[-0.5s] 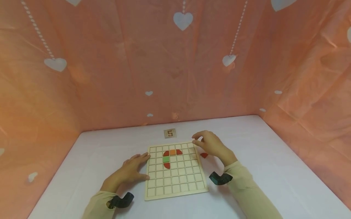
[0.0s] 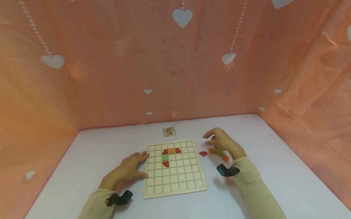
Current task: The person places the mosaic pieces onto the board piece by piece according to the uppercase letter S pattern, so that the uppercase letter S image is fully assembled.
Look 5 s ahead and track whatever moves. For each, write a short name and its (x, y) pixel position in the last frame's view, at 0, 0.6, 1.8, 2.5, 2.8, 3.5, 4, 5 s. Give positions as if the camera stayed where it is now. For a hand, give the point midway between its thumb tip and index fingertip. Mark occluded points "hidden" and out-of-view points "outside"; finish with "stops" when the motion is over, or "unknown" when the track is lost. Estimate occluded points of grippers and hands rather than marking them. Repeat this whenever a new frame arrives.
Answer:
orange square tile: (212, 151) (211, 151) (186, 148) (175, 160) (174, 163) (172, 164) stops
right hand: (203, 141) (210, 152) (183, 150) (173, 160) (172, 164) stops

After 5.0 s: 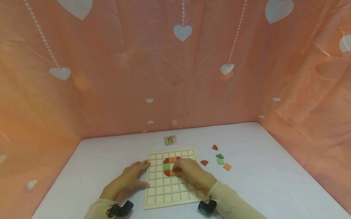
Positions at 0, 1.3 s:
right hand: (171, 172) (182, 165)

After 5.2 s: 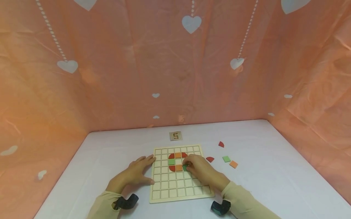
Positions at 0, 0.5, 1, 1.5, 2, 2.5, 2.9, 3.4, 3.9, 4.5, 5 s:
light green square tile: (227, 159) (227, 159) (227, 159) (227, 159) (227, 159) (227, 159) (227, 159) (227, 159) (227, 159) (220, 152) (209, 156)
right hand: (182, 167) (183, 168) (184, 169) (183, 169) (192, 156) (206, 147) (212, 144) (220, 149) (225, 161) (217, 155) (207, 158)

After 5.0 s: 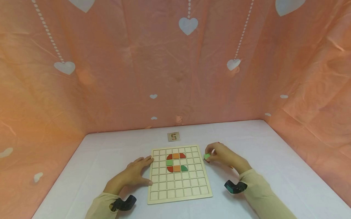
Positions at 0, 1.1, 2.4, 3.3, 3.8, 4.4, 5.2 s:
light green square tile: (207, 156) (188, 172) (185, 175) stops
right hand: (204, 158) (185, 174) (181, 176) (180, 177) (193, 154) (217, 143) (215, 152)

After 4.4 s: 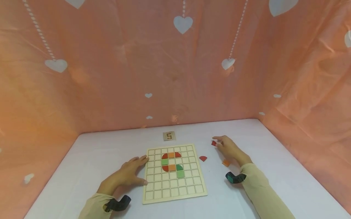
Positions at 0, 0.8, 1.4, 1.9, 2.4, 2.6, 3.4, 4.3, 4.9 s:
red quarter-circle tile: (214, 144) (215, 148) (200, 155) (185, 171) (182, 179) (182, 179) (181, 181) stops
right hand: (212, 142) (210, 150) (198, 155) (185, 171) (180, 180) (180, 180) (178, 181) stops

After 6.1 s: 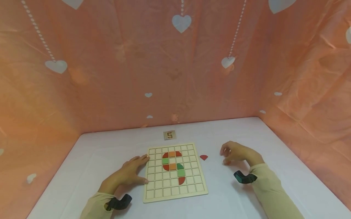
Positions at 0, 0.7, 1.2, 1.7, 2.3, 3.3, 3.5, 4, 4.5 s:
orange square tile: (227, 162) (220, 155) (209, 151) (200, 157) (186, 164) (174, 183) stops
right hand: (220, 160) (217, 157) (206, 152) (195, 157) (183, 167) (170, 187) (170, 187) (170, 185) (171, 184)

